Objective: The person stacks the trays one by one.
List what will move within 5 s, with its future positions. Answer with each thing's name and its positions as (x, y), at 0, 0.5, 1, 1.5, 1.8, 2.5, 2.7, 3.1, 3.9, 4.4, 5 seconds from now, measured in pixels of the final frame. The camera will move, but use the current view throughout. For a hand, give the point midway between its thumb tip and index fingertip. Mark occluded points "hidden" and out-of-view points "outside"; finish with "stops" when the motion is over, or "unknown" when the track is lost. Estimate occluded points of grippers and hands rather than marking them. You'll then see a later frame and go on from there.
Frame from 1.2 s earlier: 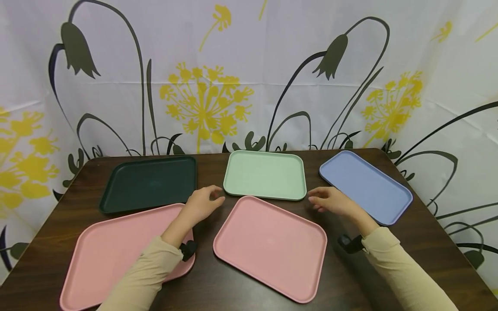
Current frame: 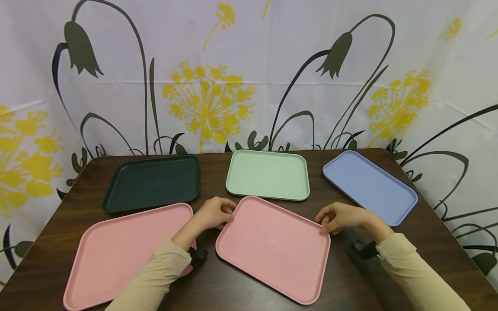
small pink tray: (274, 248) (273, 247) (276, 235) (274, 226) (271, 225) (267, 230) (267, 232) (267, 234) (268, 232) stops
left hand: (225, 212) (224, 212) (222, 208) (219, 204) (217, 204) (213, 212) (213, 213) (212, 215) (213, 213) stops
right hand: (307, 226) (307, 224) (305, 209) (305, 202) (302, 201) (296, 205) stops

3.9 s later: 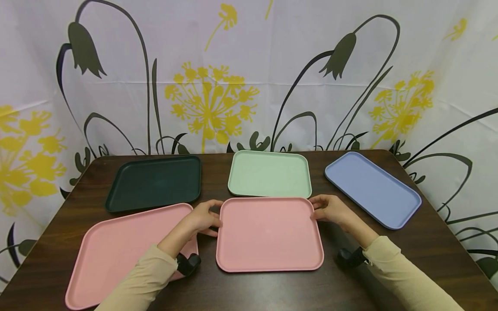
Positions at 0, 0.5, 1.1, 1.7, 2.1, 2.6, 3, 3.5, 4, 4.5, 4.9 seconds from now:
left hand: (215, 213) (215, 214) (218, 213) (217, 213) (217, 211) (214, 189) (212, 175) (217, 177) (222, 179) stops
right hand: (298, 208) (298, 211) (300, 207) (299, 207) (300, 207) (304, 189) (305, 179) (300, 180) stops

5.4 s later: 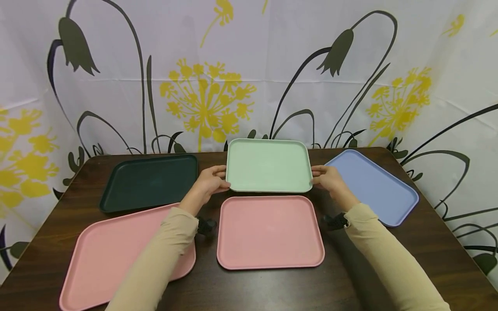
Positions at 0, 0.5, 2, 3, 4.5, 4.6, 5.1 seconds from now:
light green tray: (269, 165) (268, 169) (269, 192) (270, 211) (270, 223) stops
left hand: (219, 174) (217, 176) (215, 186) (215, 203) (215, 206) stops
right hand: (299, 174) (301, 174) (302, 182) (300, 197) (304, 208) stops

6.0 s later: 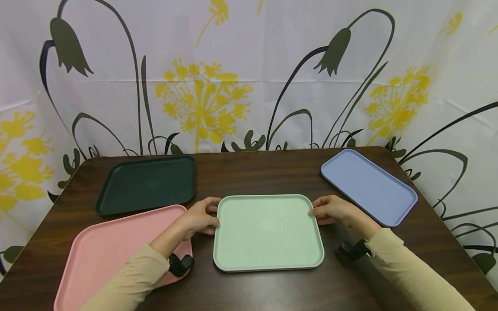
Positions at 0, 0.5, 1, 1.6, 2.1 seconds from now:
light green tray: (268, 232) (267, 225) (265, 217) (265, 211) (265, 211)
left hand: (213, 212) (212, 207) (212, 200) stops
right hand: (298, 210) (297, 204) (296, 196) (294, 189) (293, 190)

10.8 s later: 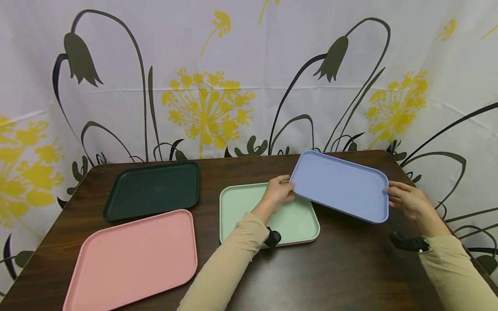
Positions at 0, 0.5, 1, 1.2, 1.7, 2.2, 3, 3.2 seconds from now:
light blue tray: (340, 186) (331, 190) (317, 198) (310, 200) (296, 201) (284, 203) (272, 210) (271, 210)
left hand: (282, 180) (274, 182) (260, 189) (254, 192) (239, 197) (227, 201) (217, 204) (215, 205)

